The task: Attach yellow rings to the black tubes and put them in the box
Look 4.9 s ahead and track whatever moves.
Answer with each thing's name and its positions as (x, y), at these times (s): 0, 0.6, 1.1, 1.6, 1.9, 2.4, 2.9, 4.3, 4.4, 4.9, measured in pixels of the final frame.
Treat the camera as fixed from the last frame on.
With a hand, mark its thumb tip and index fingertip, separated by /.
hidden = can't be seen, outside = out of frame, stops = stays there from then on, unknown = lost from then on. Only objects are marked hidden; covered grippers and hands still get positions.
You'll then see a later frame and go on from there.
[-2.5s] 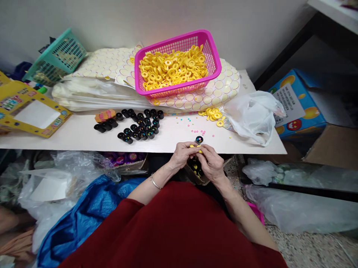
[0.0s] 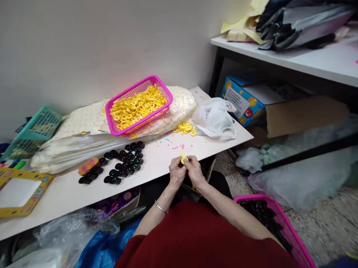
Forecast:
black tube: (181, 165) (195, 180) (196, 181) (188, 177) hidden hidden hidden hidden hidden hidden
yellow ring with tab: (182, 159) (200, 180) (200, 180) (192, 178) (192, 175) hidden hidden hidden hidden hidden
left hand: (187, 162)/(185, 158) (205, 189)/(204, 178) (203, 186)/(202, 182) (184, 170)/(182, 159) (140, 153)/(137, 154) (140, 154)/(139, 152) (177, 158)/(176, 151) (177, 156)/(177, 162) (173, 155)/(175, 160) (177, 157)/(176, 151)
right hand: (185, 157)/(186, 160) (205, 173)/(198, 170) (200, 186)/(194, 177) (188, 181)/(186, 175) (192, 176)/(192, 175) (191, 178)/(193, 178) (193, 145)/(192, 147) (177, 158)/(176, 160) (177, 156)/(176, 158) (177, 152)/(175, 154)

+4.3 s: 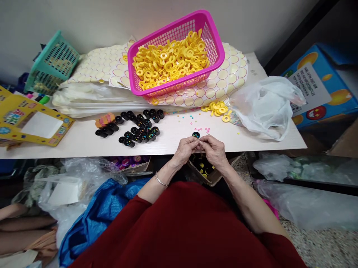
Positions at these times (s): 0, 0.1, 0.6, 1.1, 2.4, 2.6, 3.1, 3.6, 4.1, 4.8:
yellow ring with tab: hidden hidden hidden hidden (208, 141) (204, 144) (206, 151) (201, 135) (201, 134) (202, 139)
left hand: (202, 140)/(199, 146) (198, 136)/(197, 142) (196, 139)/(198, 132) (197, 136)/(198, 137) (205, 141)/(205, 144) (206, 142)/(206, 143) (203, 156)/(206, 156) (188, 136)/(191, 134) (198, 131)/(201, 133) (201, 131)/(202, 132)
right hand: (200, 142)/(199, 143) (200, 138)/(199, 141) (200, 134)/(196, 135) (196, 135)/(193, 135) (207, 144)/(209, 137) (203, 148)/(206, 140) (203, 156)/(202, 151) (201, 138)/(197, 133) (198, 136)/(195, 133) (201, 130)/(200, 133)

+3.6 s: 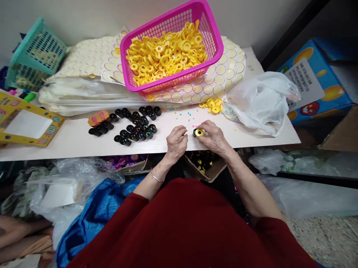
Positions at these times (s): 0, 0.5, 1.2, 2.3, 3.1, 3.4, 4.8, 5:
black tube: (196, 133) (195, 135) (198, 137) (203, 144) (212, 162) (204, 163) hidden hidden
yellow ring with tab: (199, 132) (199, 132) (200, 136) (205, 141) (215, 159) (207, 164) hidden hidden
left hand: (186, 134)/(189, 132) (196, 128)/(199, 130) (199, 128)/(200, 129) (209, 147)/(208, 141) (215, 160)/(214, 162) (180, 139)/(183, 132) (204, 137)/(202, 131) (205, 137)/(203, 130)
right hand: (199, 136)/(195, 130) (196, 134)/(193, 130) (199, 127)/(198, 130) (202, 150)/(205, 137) (209, 162)/(207, 149) (203, 164)/(203, 155) (214, 131)/(212, 132) (216, 136)/(214, 137)

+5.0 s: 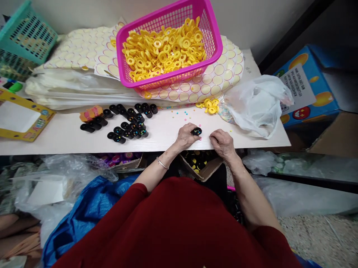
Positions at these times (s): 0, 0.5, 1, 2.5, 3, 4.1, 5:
right hand: (211, 136)/(209, 138) (212, 140)/(210, 141) (200, 130)/(198, 131) (200, 136)/(198, 139) (200, 137)/(198, 139) (198, 131)/(194, 133) unknown

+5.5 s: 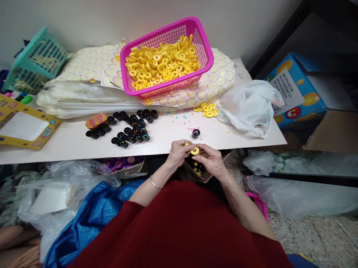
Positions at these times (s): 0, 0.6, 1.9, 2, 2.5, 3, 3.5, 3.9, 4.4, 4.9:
black tube: (196, 134) (196, 135) (195, 137) (195, 136) (195, 135) (193, 132) (197, 136) (207, 149) (207, 159) (205, 163)
yellow ring with tab: (194, 150) (197, 132) (195, 134) (195, 134) (196, 131) (196, 130) (200, 135) (212, 150) (213, 159) (210, 162)
left hand: (198, 144)/(194, 146) (198, 127)/(192, 132) (198, 125)/(192, 132) (198, 125)/(191, 132) (195, 128)/(193, 134) (200, 135)/(196, 131) (205, 141)/(203, 135) (213, 157)/(216, 149) (215, 165)/(216, 163) (209, 167)/(211, 164)
right hand: (193, 154)/(192, 147) (195, 135)/(195, 130) (196, 127)/(196, 131) (195, 127)/(196, 130) (206, 131)/(203, 132) (203, 140)/(202, 139) (229, 142)/(225, 142) (215, 139)/(213, 144) (212, 157)/(216, 151) (208, 167)/(210, 153)

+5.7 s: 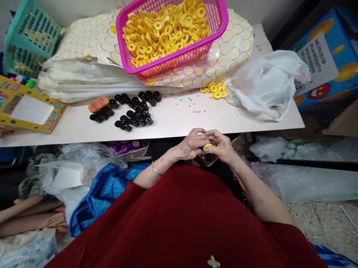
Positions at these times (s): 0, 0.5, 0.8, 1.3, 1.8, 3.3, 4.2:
black tube: (202, 148) (199, 147) (194, 148) hidden hidden hidden hidden
yellow ring with tab: (207, 147) (203, 145) (199, 148) hidden hidden hidden hidden
left hand: (209, 151)/(210, 150) (205, 150)/(208, 147) (199, 153)/(201, 143) (158, 98)/(154, 98) (160, 98)/(158, 97) (195, 123)/(196, 119) (197, 123)/(196, 116)
right hand: (201, 149)/(204, 136) (200, 150)/(201, 137) (194, 149)/(195, 142) (200, 150)/(199, 148) (204, 110)/(201, 112) (197, 117)/(193, 121) (221, 97)/(218, 100)

